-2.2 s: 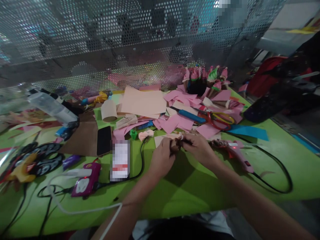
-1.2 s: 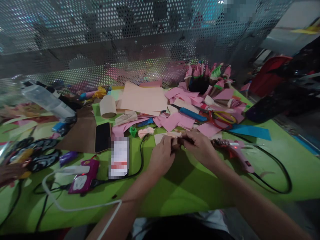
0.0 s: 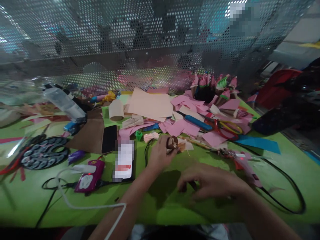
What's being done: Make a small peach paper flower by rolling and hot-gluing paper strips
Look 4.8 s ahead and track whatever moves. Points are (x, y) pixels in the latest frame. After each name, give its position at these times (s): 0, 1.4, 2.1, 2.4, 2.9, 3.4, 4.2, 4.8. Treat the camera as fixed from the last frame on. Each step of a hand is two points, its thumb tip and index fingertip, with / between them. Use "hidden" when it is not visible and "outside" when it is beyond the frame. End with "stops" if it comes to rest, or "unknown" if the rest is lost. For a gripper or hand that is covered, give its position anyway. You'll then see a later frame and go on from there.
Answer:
small brown paper cone: (171, 143) (180, 151) (184, 150) stops
left hand: (175, 148)/(172, 140) (176, 158)/(179, 149) (177, 158)/(182, 150) (176, 156)/(180, 150) (176, 156)/(179, 149) (174, 155)/(179, 151) (173, 154)/(178, 149) (173, 152)/(178, 150)
right hand: (185, 190)/(183, 190) (187, 149)/(183, 151) (188, 148)/(185, 151) (188, 149)/(184, 150) (187, 148)/(182, 149) (189, 149)/(185, 150) (187, 147)/(182, 149) (189, 151)/(184, 151)

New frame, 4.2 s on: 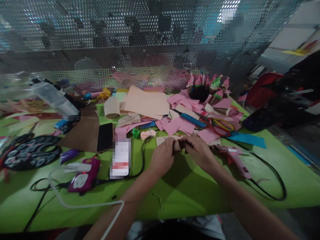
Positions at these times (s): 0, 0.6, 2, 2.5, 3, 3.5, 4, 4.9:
small brown paper cone: (178, 145) (179, 146) (171, 144) (158, 136) (159, 137) (163, 141) (163, 141) (173, 143)
rolled peach paper piece: (176, 137) (176, 137) (176, 137) (176, 137) (176, 141) (176, 140) (177, 141) (185, 139)
left hand: (170, 152)/(175, 146) (170, 149)/(175, 147) (179, 151)/(177, 144) (170, 140)/(163, 135) (170, 141)/(165, 135) (179, 147)/(172, 141) (179, 144)/(169, 141) (179, 149)/(175, 142)
right hand: (184, 144)/(178, 146) (185, 147)/(181, 148) (178, 154)/(170, 147) (185, 142)/(180, 134) (181, 145)/(178, 143) (179, 146)/(179, 144) (180, 145)/(178, 141) (186, 141)/(188, 140)

